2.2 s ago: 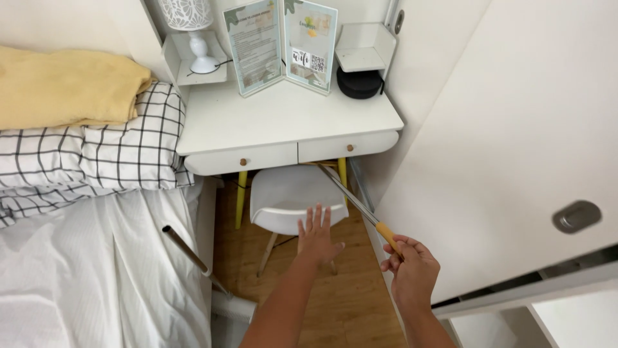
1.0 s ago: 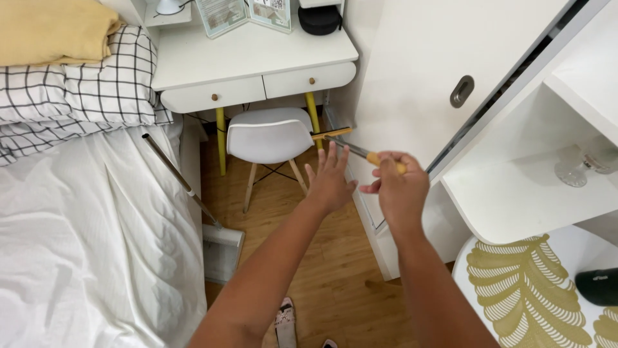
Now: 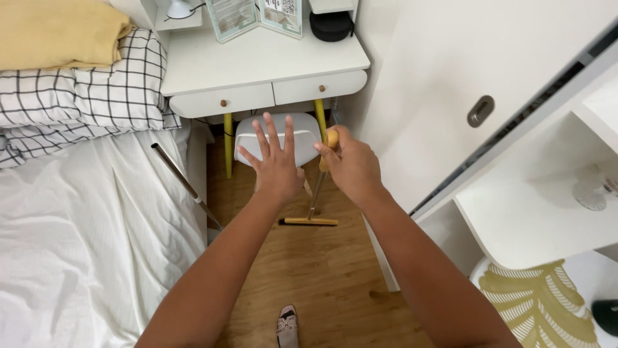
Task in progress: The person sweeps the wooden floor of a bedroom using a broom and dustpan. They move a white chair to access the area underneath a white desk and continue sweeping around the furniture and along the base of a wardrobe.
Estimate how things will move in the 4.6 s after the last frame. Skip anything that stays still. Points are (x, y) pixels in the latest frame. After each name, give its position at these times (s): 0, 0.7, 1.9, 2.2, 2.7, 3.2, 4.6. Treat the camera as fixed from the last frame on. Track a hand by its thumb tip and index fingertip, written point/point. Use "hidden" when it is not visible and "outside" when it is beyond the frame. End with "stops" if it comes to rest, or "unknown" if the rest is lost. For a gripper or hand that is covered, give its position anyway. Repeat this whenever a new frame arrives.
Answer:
broom with yellow grip: (319, 184) (280, 163) (280, 145) (282, 139) (290, 133) (302, 165) (312, 214)
white chair with wooden legs: (278, 141) (276, 140) (274, 128) (276, 120) (279, 115) (271, 116) (271, 116)
left hand: (295, 174)/(287, 119) (263, 159)/(268, 129) (256, 125)/(266, 97) (259, 117)/(269, 88) (273, 114)/(275, 83) (275, 141)/(263, 109) (277, 211)/(269, 179)
right hand: (315, 145)/(327, 141) (275, 131)/(279, 125) (272, 121)/(274, 109) (276, 113)/(278, 98) (283, 106)/(285, 93) (292, 146)/(311, 133) (322, 201)/(325, 202)

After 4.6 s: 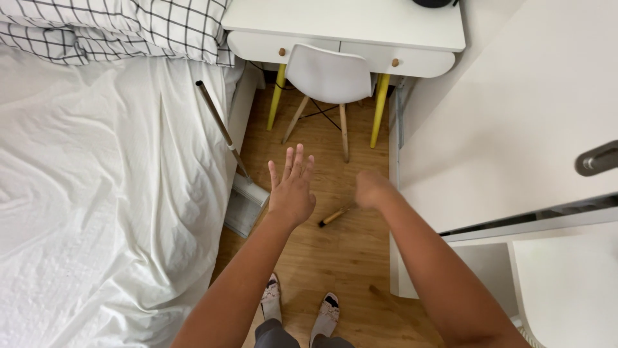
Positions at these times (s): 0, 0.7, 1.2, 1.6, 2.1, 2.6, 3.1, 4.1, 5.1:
broom with yellow grip: (346, 209) (279, 133) (268, 110) (260, 101) (283, 161) (306, 194) (351, 220) (351, 245) (340, 210)
left hand: (308, 196)/(310, 157) (261, 156)/(261, 121) (264, 137)/(260, 107) (262, 139)/(258, 113) (263, 157)/(263, 134) (272, 186)/(280, 155) (307, 218)/(312, 185) (312, 244)/(323, 205) (299, 210)/(322, 167)
right hand: (361, 198)/(364, 200) (315, 157)/(306, 145) (293, 140)/(290, 131) (276, 126)/(276, 118) (307, 191)/(302, 178) (333, 223)/(332, 209) (381, 238)/(380, 237) (372, 285)/(371, 274) (369, 193)/(376, 199)

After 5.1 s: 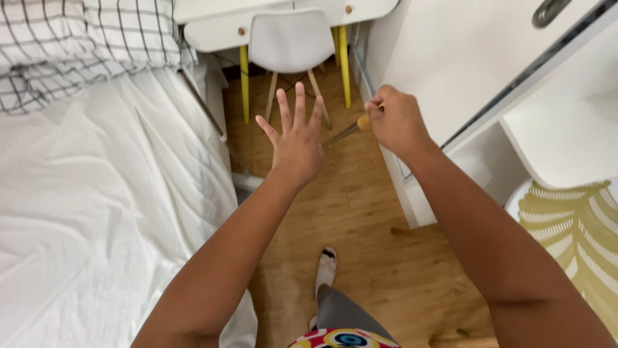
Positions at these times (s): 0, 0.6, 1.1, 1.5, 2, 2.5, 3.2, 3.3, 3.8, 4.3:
broom with yellow grip: (346, 133) (352, 85) (347, 54) (347, 77) (344, 102) (357, 167) (359, 148) (359, 164) (383, 203) (377, 154)
left hand: (308, 147)/(316, 99) (338, 75)/(341, 26) (334, 54)/(350, 12) (332, 72)/(354, 35) (330, 87)/(350, 50) (345, 106)/(366, 72) (352, 102)/(382, 79) (352, 107)/(384, 82) (381, 131)/(418, 116) (369, 126)/(407, 116)
right hand: (367, 106)/(374, 110) (365, 54)/(375, 58) (357, 51)/(364, 53) (350, 84)/(355, 82) (347, 110)/(347, 112) (367, 197)/(364, 199) (366, 165)/(361, 168) (364, 186)/(359, 188) (391, 239)/(387, 239) (369, 161)/(378, 168)

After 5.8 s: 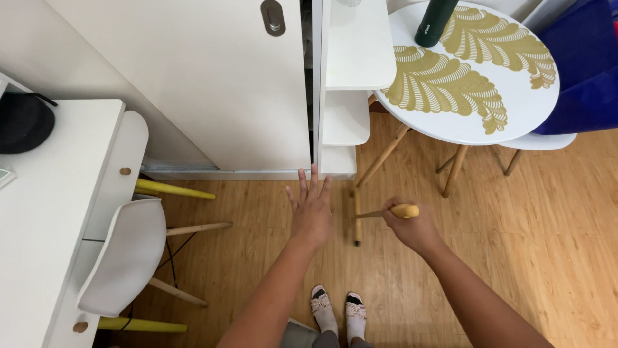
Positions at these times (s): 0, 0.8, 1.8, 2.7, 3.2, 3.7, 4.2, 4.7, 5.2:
broom with yellow grip: (373, 215) (359, 216) (362, 227) (346, 232) (403, 217) (351, 226) (387, 222) (361, 209) (322, 221)
left hand: (324, 215)/(327, 174) (312, 209)/(312, 168) (322, 212)/(327, 171) (331, 210)/(341, 172) (358, 211)/(370, 171) (342, 207)/(347, 170) (342, 208)/(347, 169) (338, 214)/(341, 174) (313, 222)/(312, 184)
right hand: (384, 212)/(385, 211) (375, 225)/(374, 224) (375, 229)/(376, 227) (354, 236)/(354, 234) (412, 222)/(413, 219) (351, 226)/(351, 224) (399, 224)/(400, 223) (379, 213)/(378, 212) (329, 225)/(329, 222)

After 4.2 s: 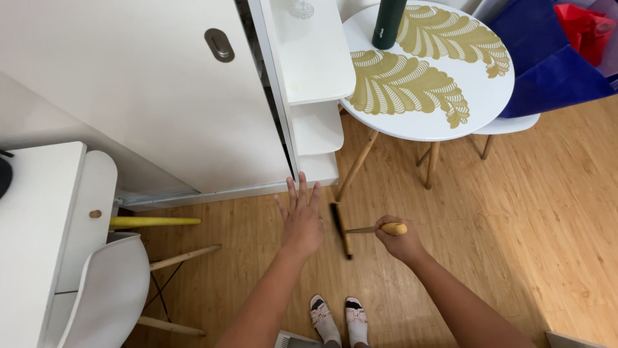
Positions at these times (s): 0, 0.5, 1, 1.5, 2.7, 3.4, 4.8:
broom with yellow grip: (365, 230) (335, 222) (301, 237) (339, 219) (209, 219) (227, 213) (363, 214)
left hand: (315, 224)/(315, 183) (312, 231)/(310, 189) (288, 242)/(282, 203) (283, 233)/(279, 193) (232, 218)/(232, 210) (254, 209)/(253, 201) (373, 206)/(380, 204)
right hand: (377, 231)/(378, 229) (353, 223)/(352, 222) (308, 240)/(308, 237) (360, 221)/(361, 219) (226, 213)/(223, 213) (243, 212)/(240, 210) (386, 217)/(382, 212)

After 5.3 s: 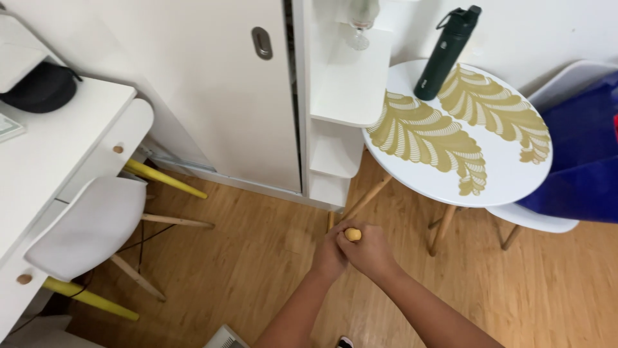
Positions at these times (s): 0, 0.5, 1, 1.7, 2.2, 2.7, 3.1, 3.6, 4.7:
broom with yellow grip: (346, 232) (227, 210) (225, 199) (295, 232) (336, 231) (211, 256) (168, 252) (212, 257) (289, 247)
left hand: (341, 226)/(354, 221) (255, 215)/(259, 209) (248, 206)/(253, 201) (311, 229)/(318, 224) (336, 240)/(336, 234) (245, 242)/(249, 240) (196, 256)/(201, 247) (236, 264)/(236, 253) (294, 258)/(289, 244)
right hand: (340, 235)/(340, 228) (251, 214)/(249, 211) (237, 205)/(236, 204) (304, 233)/(304, 231) (325, 235)/(328, 236) (236, 236)/(239, 239) (180, 260)/(183, 252) (222, 272)/(224, 268) (286, 261)/(287, 254)

